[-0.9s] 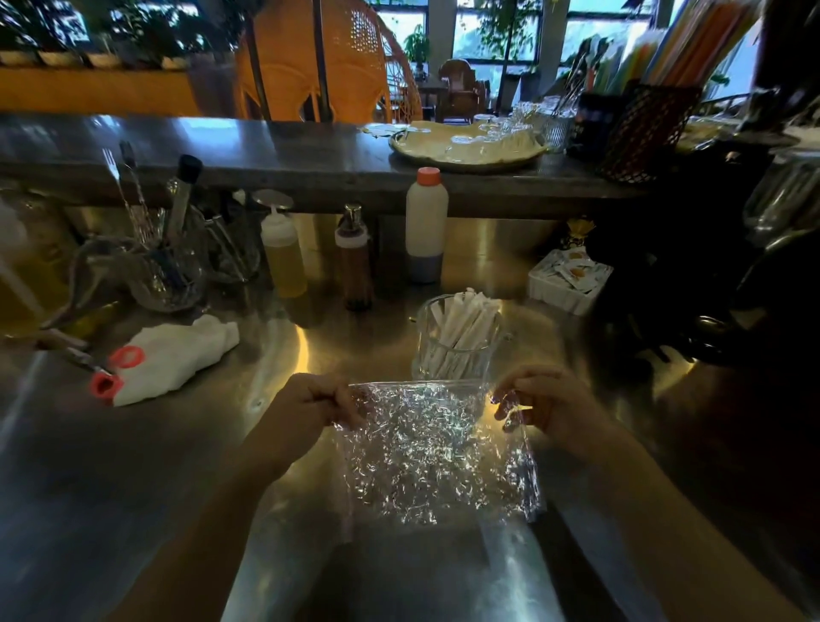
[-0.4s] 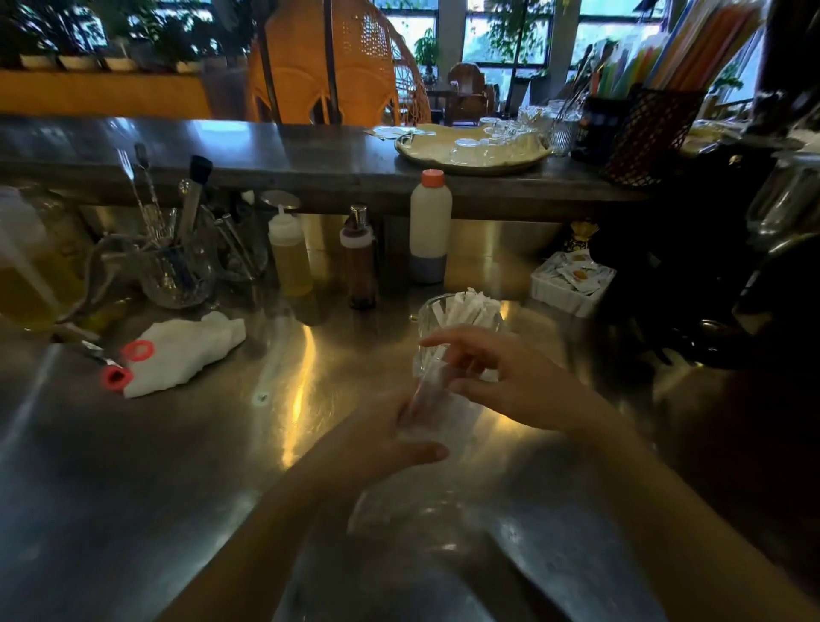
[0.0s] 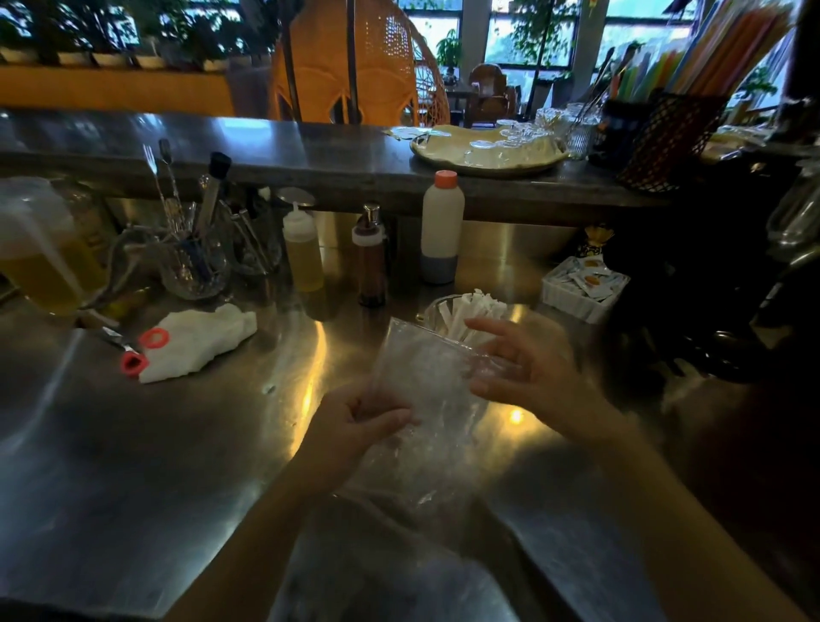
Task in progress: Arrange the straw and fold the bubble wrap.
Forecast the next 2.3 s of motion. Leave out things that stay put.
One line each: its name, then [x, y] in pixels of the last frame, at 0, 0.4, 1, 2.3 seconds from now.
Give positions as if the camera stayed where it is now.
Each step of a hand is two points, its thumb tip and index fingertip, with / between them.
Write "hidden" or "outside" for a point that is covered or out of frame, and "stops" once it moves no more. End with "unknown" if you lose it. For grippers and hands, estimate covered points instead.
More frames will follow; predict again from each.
clear plastic wrap sheet: [427, 417] [409, 419] [374, 462] [314, 400]
left hand: [407, 415]/[408, 407] [400, 412]/[389, 400] [336, 484]/[317, 463] [284, 401]/[287, 402]
right hand: [466, 388]/[465, 323] [452, 423]/[456, 410] [412, 451]/[422, 424] [346, 394]/[350, 396]

